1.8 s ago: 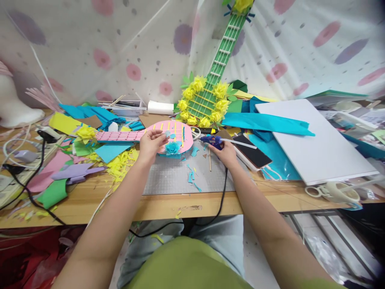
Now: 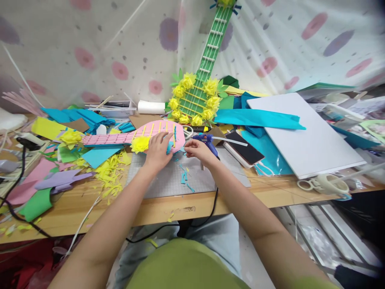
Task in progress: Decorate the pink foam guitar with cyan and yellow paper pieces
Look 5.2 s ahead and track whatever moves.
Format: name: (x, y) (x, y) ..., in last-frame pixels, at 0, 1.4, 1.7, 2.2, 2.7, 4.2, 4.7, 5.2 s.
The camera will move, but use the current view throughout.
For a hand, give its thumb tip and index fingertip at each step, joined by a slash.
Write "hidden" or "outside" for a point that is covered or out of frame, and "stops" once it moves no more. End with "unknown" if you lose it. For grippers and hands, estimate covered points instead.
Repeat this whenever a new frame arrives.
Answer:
small cyan paper petal: (183, 149) (169, 150) (168, 152) (169, 149) (169, 147) (170, 149) (170, 147) hidden
left hand: (172, 150)/(174, 135) (166, 148)/(166, 138) (167, 147)/(167, 138) (165, 147)/(164, 139) (163, 155)/(166, 139) (162, 156)/(166, 137) (160, 153)/(166, 135) (146, 127)/(150, 129)
right hand: (183, 149)/(186, 147) (168, 155)/(172, 153) (168, 154)/(172, 153) (170, 151)/(172, 152) (171, 149)/(173, 151) (171, 150)/(173, 151) (172, 148)/(173, 150) (198, 142)/(199, 147)

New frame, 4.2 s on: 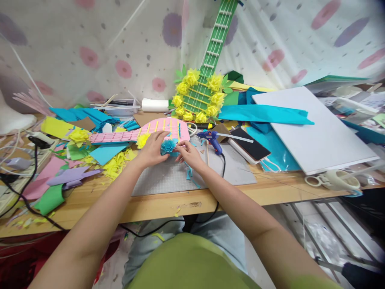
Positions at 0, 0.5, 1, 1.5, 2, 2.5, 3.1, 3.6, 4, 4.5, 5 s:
small cyan paper petal: hidden hidden hidden hidden hidden (176, 140) (175, 133) (181, 136) (179, 135) (182, 134) (175, 132)
left hand: (167, 153)/(170, 134) (165, 150)/(170, 132) (151, 124)/(154, 127) (173, 137)/(173, 134) (174, 138)/(175, 138) (174, 142)/(175, 140) (175, 134)/(173, 135) (181, 137)/(172, 138) (178, 137)/(174, 139) (181, 131)/(180, 133) (176, 134)/(174, 134)
right hand: (176, 147)/(177, 148) (177, 145)/(178, 146) (203, 139)/(203, 143) (211, 142)/(218, 144) (205, 140)/(209, 137) (205, 141)/(210, 139) (207, 141)/(216, 139) (188, 139)/(193, 138) (186, 133)/(190, 130) (184, 134)/(189, 132) (204, 149)/(210, 150)

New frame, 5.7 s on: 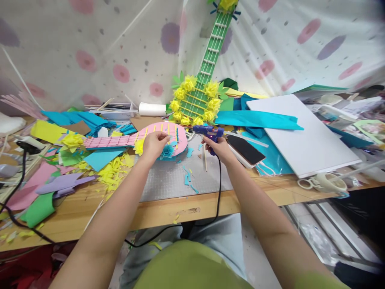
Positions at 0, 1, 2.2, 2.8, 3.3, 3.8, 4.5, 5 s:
blue hot glue gun: (208, 132) (197, 136) (207, 142) stops
small cyan paper petal: (170, 136) (172, 138) (164, 136) (177, 128) (176, 132) (176, 138) (181, 140) (173, 146)
left hand: (170, 138)/(169, 139) (171, 139)/(170, 140) (163, 137)/(163, 134) (170, 145)/(177, 131) (171, 143)/(177, 131) (173, 141)/(177, 129) (176, 152)/(175, 151) (168, 161)/(171, 157)
right hand: (203, 138)/(204, 143) (190, 143)/(193, 146) (202, 146)/(207, 145) (180, 146)/(181, 138) (176, 143)/(178, 136) (176, 141)/(177, 138) (183, 140)/(183, 140) (175, 146)/(174, 146)

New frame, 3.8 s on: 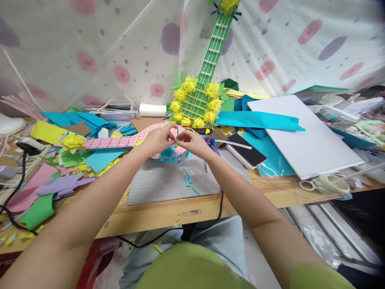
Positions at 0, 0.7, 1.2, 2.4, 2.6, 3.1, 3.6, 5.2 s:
small cyan paper petal: (176, 139) (182, 141) (173, 147) (170, 150) (170, 150) (170, 150) (170, 150) hidden
left hand: (174, 142)/(178, 130) (177, 153)/(176, 152) (168, 162)/(172, 158) (169, 163)/(171, 161) (168, 163)/(171, 161) (168, 163)/(171, 161) (168, 163)/(171, 160) (148, 138)/(151, 136)
right hand: (176, 142)/(177, 139) (183, 141)/(183, 141) (176, 147)/(174, 147) (172, 150)/(172, 151) (172, 151)/(171, 152) (171, 148)/(171, 150) (172, 147)/(171, 149) unknown

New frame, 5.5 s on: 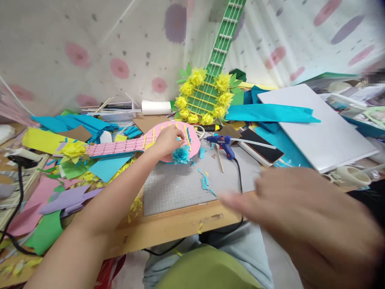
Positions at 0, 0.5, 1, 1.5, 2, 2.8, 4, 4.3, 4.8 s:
blue hot glue gun: (223, 142) (223, 142) (223, 142) (223, 142) (223, 142) (222, 141) (209, 134) stops
small cyan paper petal: (179, 139) (189, 143) (190, 137) (190, 138) (186, 131) (181, 133) (183, 136) stops
left hand: (182, 141)/(183, 141) (187, 146)/(186, 144) (189, 143)/(187, 137) (190, 144)/(186, 137) (185, 134)/(184, 132) (184, 136)/(180, 136) stops
right hand: (243, 195)/(217, 183) (212, 155)/(209, 156) (187, 141)/(190, 136) (191, 141)/(194, 138) (194, 138)/(200, 136) (224, 153)/(230, 155) (204, 141)/(205, 142) stops

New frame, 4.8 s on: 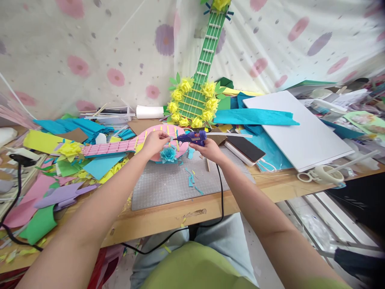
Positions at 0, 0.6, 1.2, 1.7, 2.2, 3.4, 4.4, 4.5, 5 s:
blue hot glue gun: (194, 137) (201, 134) (207, 142) stops
small cyan paper petal: (170, 138) (167, 137) (156, 137) (156, 139) (152, 140) (154, 144) (163, 151) stops
left hand: (172, 139)/(170, 139) (170, 139)/(167, 139) (158, 138)/(156, 139) (158, 141)/(154, 138) (152, 141)/(150, 140) (153, 145)/(153, 144) (159, 153)/(161, 148) (159, 153)/(161, 148) (163, 153)/(162, 149)
right hand: (189, 145)/(191, 145) (195, 140)/(199, 143) (202, 148)/(209, 146) (179, 155)/(183, 141) (162, 162)/(156, 137) (169, 154)/(161, 152) (170, 154)/(165, 156) stops

